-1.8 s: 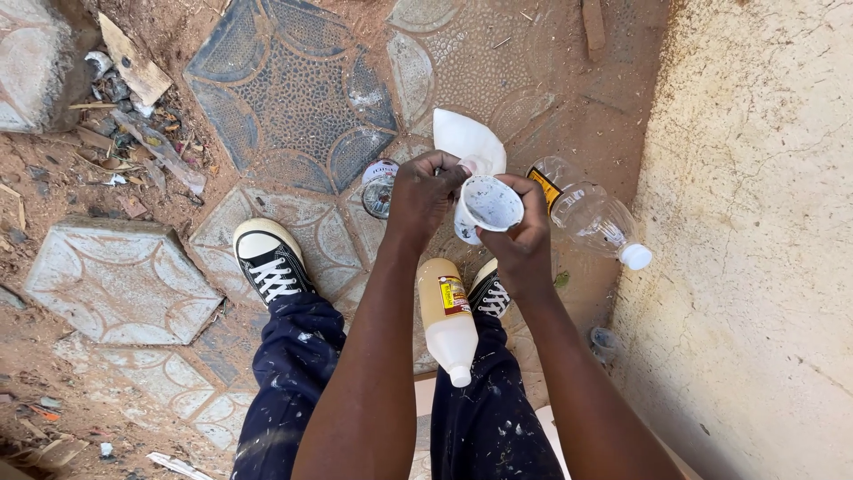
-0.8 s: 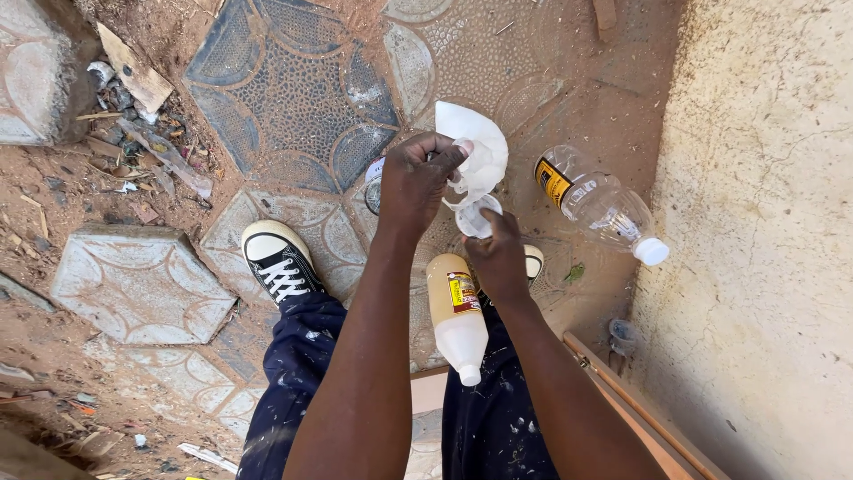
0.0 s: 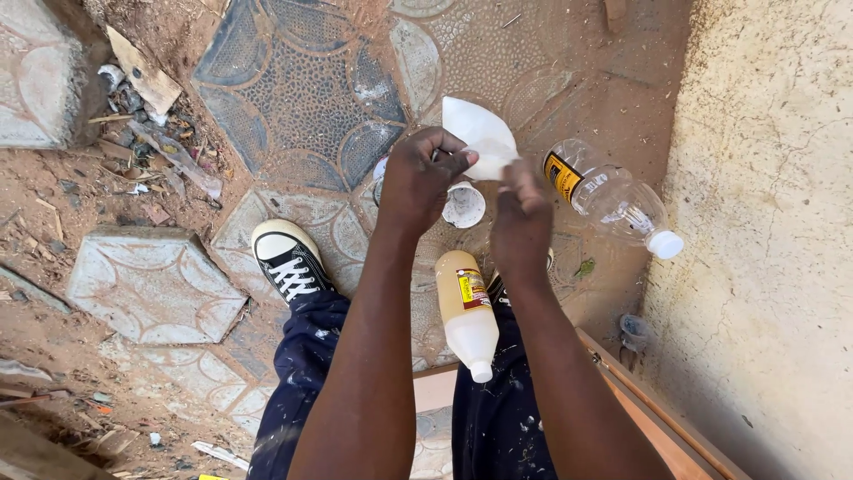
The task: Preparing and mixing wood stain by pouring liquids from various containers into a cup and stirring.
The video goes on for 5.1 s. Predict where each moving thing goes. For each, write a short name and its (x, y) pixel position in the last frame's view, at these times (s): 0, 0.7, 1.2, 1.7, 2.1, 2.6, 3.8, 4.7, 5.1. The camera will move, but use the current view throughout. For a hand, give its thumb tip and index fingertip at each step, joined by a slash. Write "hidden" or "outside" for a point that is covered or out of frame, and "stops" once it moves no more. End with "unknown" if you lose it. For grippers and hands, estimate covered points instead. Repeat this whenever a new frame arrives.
white plastic cup: (462, 205) (462, 205) (462, 205) (462, 205) (462, 205) hidden (461, 195) (468, 177) (469, 183)
plastic bag of white powder: (481, 136) (474, 125) (492, 120) (495, 123) (494, 123) (499, 118) (502, 116) (510, 122) (505, 124)
left hand: (471, 157)/(474, 153) (485, 156)/(493, 156) (452, 119)/(471, 127) (423, 150)/(436, 152) (458, 172)/(458, 163) (477, 164)/(468, 137) (436, 181)/(428, 188) (459, 194)/(463, 200) (459, 200)/(463, 206)
right hand: (505, 188)/(505, 162) (488, 163)/(479, 177) (497, 137)/(503, 143) (503, 143)/(513, 131) (505, 146)/(510, 153) (510, 150)/(517, 141) (532, 125)/(540, 130) (573, 143)/(560, 137) (564, 184)/(546, 175)

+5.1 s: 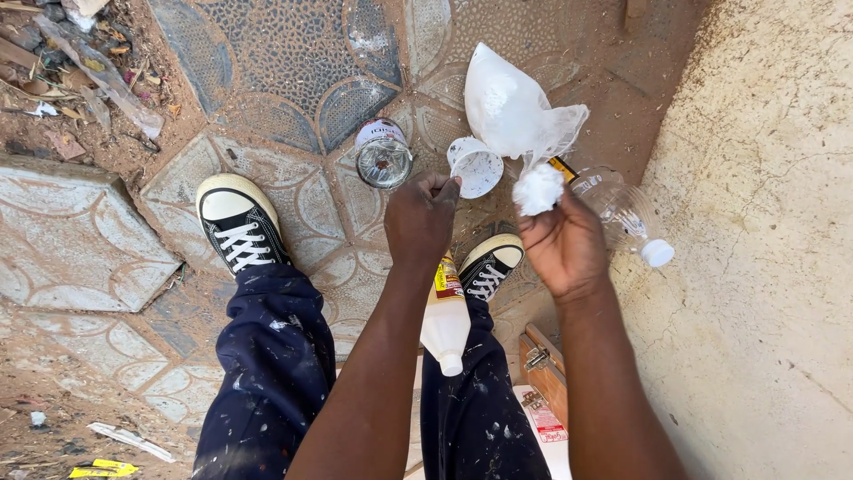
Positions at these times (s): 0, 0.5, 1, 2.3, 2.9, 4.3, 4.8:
white plastic cup: (475, 167) (472, 174) (474, 180) (468, 171) (448, 148) (450, 128) (445, 128)
left hand: (456, 184)/(457, 192) (464, 193)/(467, 201) (469, 195)/(468, 202) (460, 191)/(461, 200) (445, 170)/(451, 181) (444, 156)/(452, 174) (436, 157)/(443, 174)
right hand: (565, 183)/(545, 171) (501, 188)/(500, 178) (494, 196)/(500, 187) (541, 157)/(534, 170) (548, 146)/(531, 137) (512, 159)/(513, 155) (515, 140)/(518, 135)

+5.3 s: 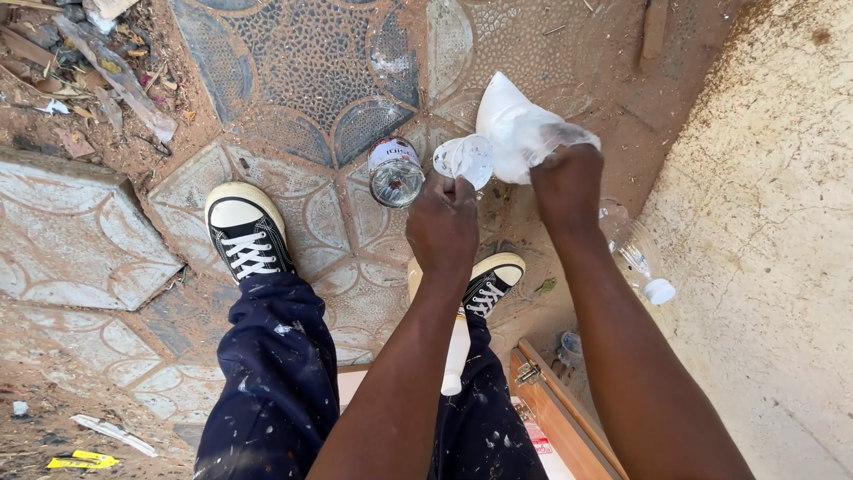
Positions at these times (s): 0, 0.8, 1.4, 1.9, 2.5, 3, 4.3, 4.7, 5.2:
white plastic cup: (464, 161) (475, 163) (475, 170) (481, 175) (486, 193) (481, 271) (484, 340) stops
plastic bag of white powder: (524, 129) (529, 132) (529, 137) (544, 155) stops
left hand: (459, 184)/(464, 199) (462, 186)/(465, 199) (461, 191)/(463, 204) (465, 198)/(466, 208) (474, 218)/(468, 231) (456, 298)/(459, 316) (459, 283)/(471, 319) (460, 289)/(477, 320) (452, 288)/(469, 325)
right hand: (539, 142)/(532, 161) (595, 143)/(595, 146) (594, 161)/(587, 155) (623, 182)/(614, 176) (559, 221)/(548, 217) (513, 307)/(514, 286) (501, 332)/(538, 308) (500, 332)/(534, 295) (513, 342)/(525, 336)

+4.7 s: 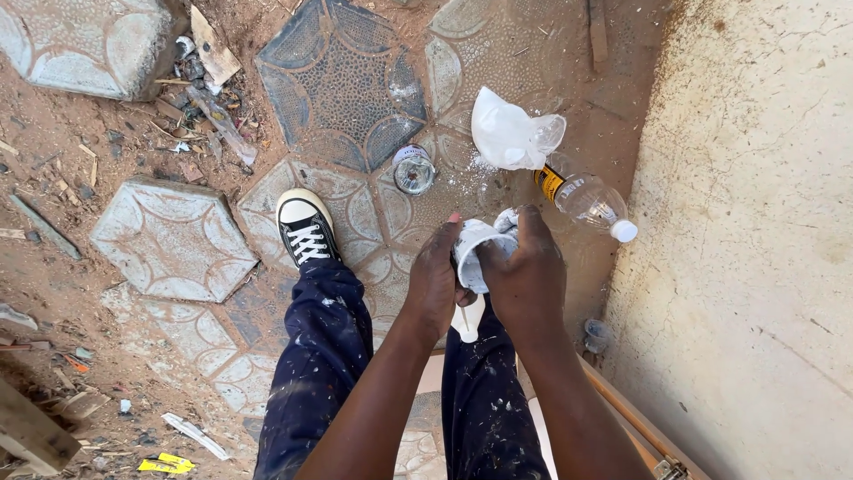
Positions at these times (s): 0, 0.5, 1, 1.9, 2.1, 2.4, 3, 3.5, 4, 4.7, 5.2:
white plastic cup: (481, 255) (479, 257) (475, 238) (437, 236) (461, 188) (458, 162) (458, 157) (471, 97) (478, 84) (473, 77) (473, 77)
small tin can with white label: (413, 168) (413, 168) (413, 168) (413, 168) (413, 168) (413, 168) (413, 168) (413, 168) (413, 168) (419, 168) (431, 167)
small wooden stirring stick: hidden hidden hidden hidden (424, 290) (429, 284) (429, 273) (427, 252) (427, 250) (416, 256) (411, 261)
left hand: (458, 221)/(474, 246) (452, 220)/(468, 248) (439, 212)/(458, 238) (400, 217)/(418, 233) (408, 222)/(409, 228) (421, 236)/(427, 225) (411, 225)/(425, 218) (402, 194)/(415, 192) (405, 196)/(416, 193) (389, 204)/(400, 202) (387, 208)/(397, 206)
right hand: (487, 244)/(512, 219) (498, 252)/(507, 248) (528, 243)/(539, 247) (453, 233)/(452, 230) (475, 195)/(486, 184) (459, 169)/(487, 165) (462, 170)/(488, 168) (473, 115)/(500, 119) (481, 105)/(511, 105) (428, 183)/(436, 156) (456, 175)/(455, 170)

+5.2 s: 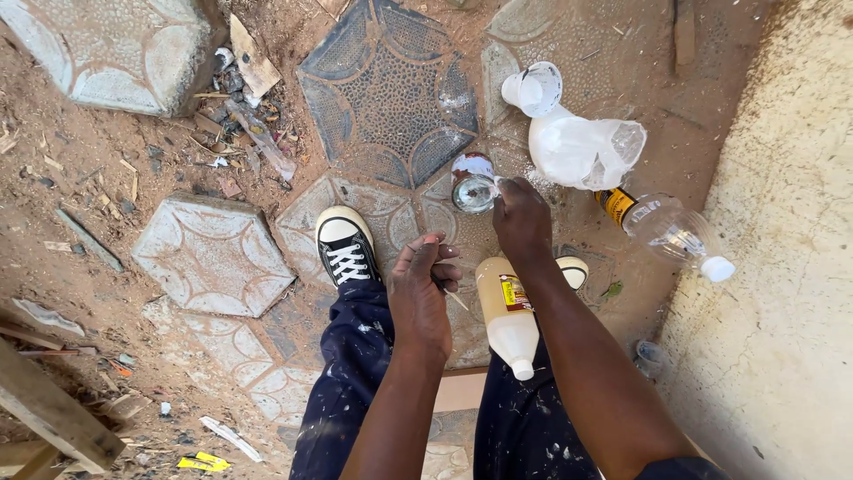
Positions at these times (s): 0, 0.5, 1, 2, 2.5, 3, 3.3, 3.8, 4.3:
small tin can with white label: (473, 183) (485, 178) (483, 187) (481, 273) (477, 271) (438, 263) (460, 267) (471, 274) (414, 267)
strip of clear plastic film: (493, 187) (508, 177) (501, 182) (528, 259) (543, 258) (484, 318) (446, 339) (585, 243) (794, 83)
left hand: (431, 240)/(441, 235) (441, 247)/(452, 243) (441, 249)/(451, 247) (472, 234)/(478, 235) (454, 240)/(468, 230) (399, 239)/(428, 224) (430, 238)/(444, 242) (444, 240)/(460, 230) (384, 238)/(407, 235)
right hand: (502, 194)/(500, 187) (521, 182)/(521, 179) (514, 195)/(513, 186) (523, 267)/(519, 265) (565, 257)/(564, 252) (495, 328)/(491, 307) (443, 362)/(434, 352) (667, 263)/(663, 231) outside

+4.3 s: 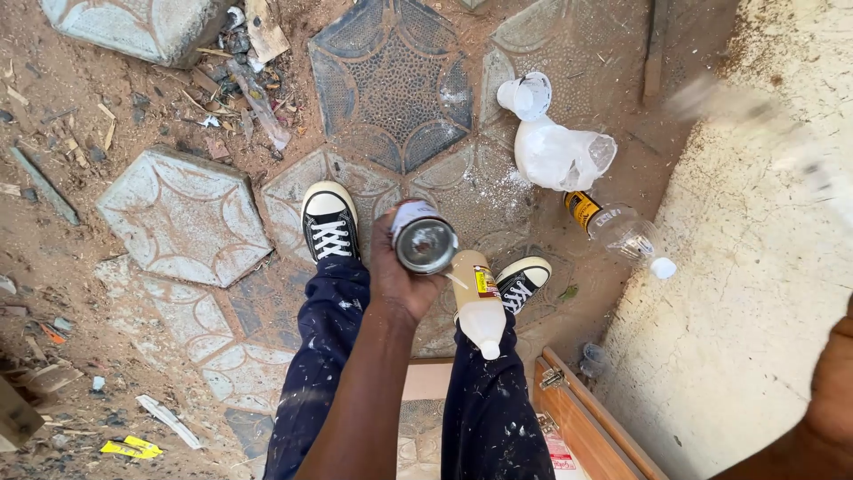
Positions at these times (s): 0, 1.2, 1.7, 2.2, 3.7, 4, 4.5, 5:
small tin can with white label: (422, 237) (380, 206) (402, 205) (442, 224) (533, 176) (562, 141) (537, 128) (517, 130)
strip of clear plastic film: (746, 117) (400, 68) stops
thin dark metal tool: hidden hidden hidden (496, 196) (484, 144) stops
left hand: (396, 208)/(416, 210) (334, 178)/(368, 178) (362, 174)/(388, 180) (410, 190)/(430, 202) (499, 134)/(521, 155) (529, 108)/(550, 130) (505, 96)/(523, 120) (486, 99)/(506, 120)
right hand: (823, 261)/(825, 271) (427, 230)/(436, 232) (466, 264)/(488, 248) (494, 225)/(510, 211) (568, 116)/(576, 125) (593, 114)/(599, 119) (574, 91)/(590, 101) (576, 86)/(588, 96)

